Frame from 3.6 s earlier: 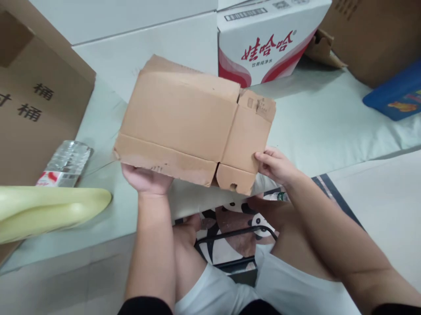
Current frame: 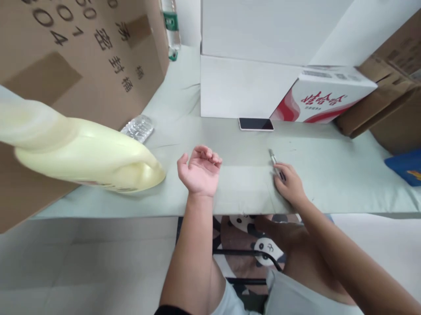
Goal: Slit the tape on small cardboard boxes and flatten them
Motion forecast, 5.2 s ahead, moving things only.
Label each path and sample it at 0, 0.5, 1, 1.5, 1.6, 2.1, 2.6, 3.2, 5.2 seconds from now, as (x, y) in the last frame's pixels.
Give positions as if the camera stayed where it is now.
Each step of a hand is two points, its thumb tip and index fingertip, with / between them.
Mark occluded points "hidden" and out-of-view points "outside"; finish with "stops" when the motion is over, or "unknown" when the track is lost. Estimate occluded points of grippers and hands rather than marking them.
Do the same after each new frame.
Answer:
white utility knife: (277, 166) (270, 163) (275, 167) (244, 143) (244, 138) (249, 138) (236, 141) (217, 137) (334, 175)
small brown cardboard box: hidden hidden hidden hidden hidden (176, 70) (176, 70) (176, 70) (256, 159)
left hand: (185, 148)/(204, 153) (246, 151)/(249, 154) (287, 169)/(286, 163) (237, 140)/(247, 135) (240, 142)/(248, 134) (246, 152)/(249, 133) (241, 152)/(244, 134) (217, 147)/(226, 137) (226, 136)/(221, 131)
right hand: (275, 176)/(272, 168) (274, 170)/(273, 167) (286, 180)/(282, 169) (282, 181)/(278, 172) (280, 181)/(276, 173) (279, 182)/(276, 174) (277, 183)/(274, 176) (215, 155)/(216, 145) (305, 170)/(301, 157)

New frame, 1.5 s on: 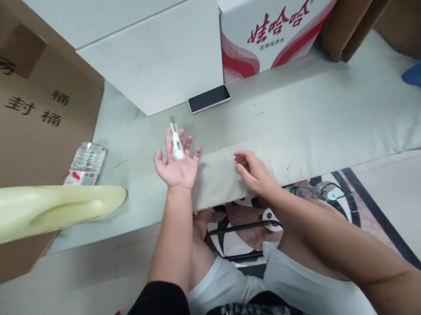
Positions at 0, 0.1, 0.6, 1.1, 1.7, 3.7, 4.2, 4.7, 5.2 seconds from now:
white utility knife: (176, 140) (171, 135) (173, 135) (156, 146) (147, 144) (261, 156) (258, 135) (304, 127) (299, 134)
small brown cardboard box: hidden hidden (91, 75) (91, 75) (91, 75) (208, 148) (207, 153) (216, 154) (221, 127)
left hand: (156, 145)/(171, 132) (157, 146)/(170, 131) (164, 157)/(164, 132) (155, 161)/(156, 137) (128, 166)/(143, 146) (94, 167)/(107, 153) (144, 144)/(135, 134) (169, 141)/(176, 135) (149, 141)/(174, 138)
right hand: (236, 165)/(232, 156) (235, 166)/(231, 157) (235, 167)/(231, 158) (235, 168)/(231, 160) (151, 165)/(154, 151) (220, 164)/(217, 146) (233, 155)/(233, 142) (281, 132)/(285, 142) (270, 149)/(249, 150)

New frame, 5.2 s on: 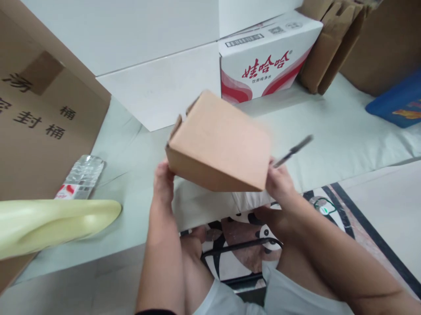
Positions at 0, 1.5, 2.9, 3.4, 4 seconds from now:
white utility knife: (289, 154) (268, 173) (293, 189) (283, 191) (294, 202)
small brown cardboard box: (220, 144) (244, 186) (227, 195) (224, 197) (231, 199)
left hand: (157, 157)/(178, 154) (218, 182)/(229, 160) (226, 187)/(240, 169) (225, 186)/(237, 171) (226, 184)/(237, 171)
right hand: (266, 167)/(247, 167) (261, 183)/(238, 171) (247, 171)/(245, 170) (245, 174)/(243, 173) (252, 183)/(248, 185)

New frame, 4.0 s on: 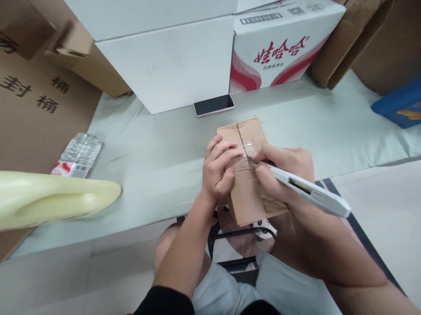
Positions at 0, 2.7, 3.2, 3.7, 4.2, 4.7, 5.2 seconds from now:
white utility knife: (301, 186) (252, 162) stops
small brown cardboard box: (250, 172) (233, 133) (223, 161) (208, 132) (392, 12) (374, 32) (365, 42)
left hand: (234, 167)/(244, 156) (188, 147)/(189, 150) unknown
right hand: (261, 166)/(256, 169) (276, 145)/(269, 145) (282, 145)/(266, 143) (277, 146)/(268, 138) (390, 93)/(383, 109) unknown

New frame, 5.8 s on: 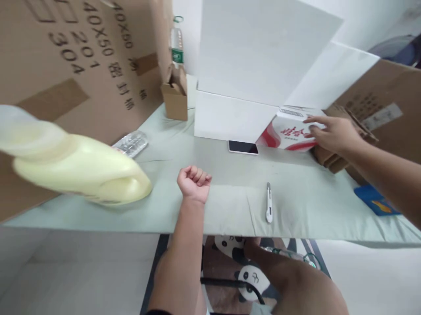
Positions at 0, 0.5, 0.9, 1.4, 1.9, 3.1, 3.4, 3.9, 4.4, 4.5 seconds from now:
small cardboard box with torn tape patches: (176, 93) (171, 96) (169, 94) (217, 187) (230, 177) (237, 178) (223, 167) (263, 163) (260, 176) (257, 177)
left hand: (190, 166)/(188, 180) (170, 166)/(168, 180) (163, 163)/(171, 171) (170, 164)/(181, 152) (195, 162)/(197, 171) (223, 163)/(227, 158) (201, 156)/(205, 150) unknown
right hand: (310, 130)/(301, 125) (172, 111)/(168, 110) (172, 117)/(168, 116) (263, 218)/(252, 226) (276, 205)/(276, 200) (273, 195)/(271, 178) (255, 202)/(253, 180) (284, 200)/(279, 179) (286, 195)/(277, 193) (287, 196)/(276, 193)

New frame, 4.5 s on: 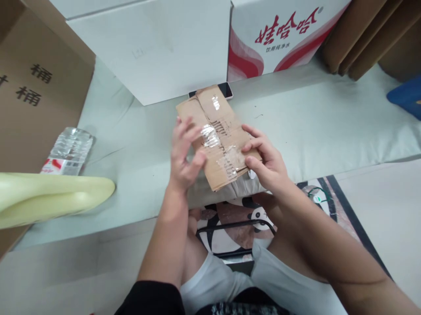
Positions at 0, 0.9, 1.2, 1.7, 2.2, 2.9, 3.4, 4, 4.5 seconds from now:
white utility knife: (252, 174) (326, 126) (292, 178) (295, 176) (295, 182) (287, 189) (290, 188) (327, 178) (260, 152)
left hand: (199, 151)/(198, 127) (209, 144)/(210, 135) (207, 150)/(211, 134) (206, 154)/(212, 135) (206, 154)/(211, 134) (206, 154)/(212, 136) (206, 154)/(213, 136) (206, 154)/(211, 135) (201, 154)/(207, 135)
right hand: (245, 156)/(240, 151) (315, 128)/(292, 122) (259, 167)/(254, 162) (249, 167)/(252, 159) (247, 163)/(242, 160) (245, 165)/(243, 167) (244, 167)/(242, 171) (286, 154)/(279, 151) (264, 145)/(255, 131)

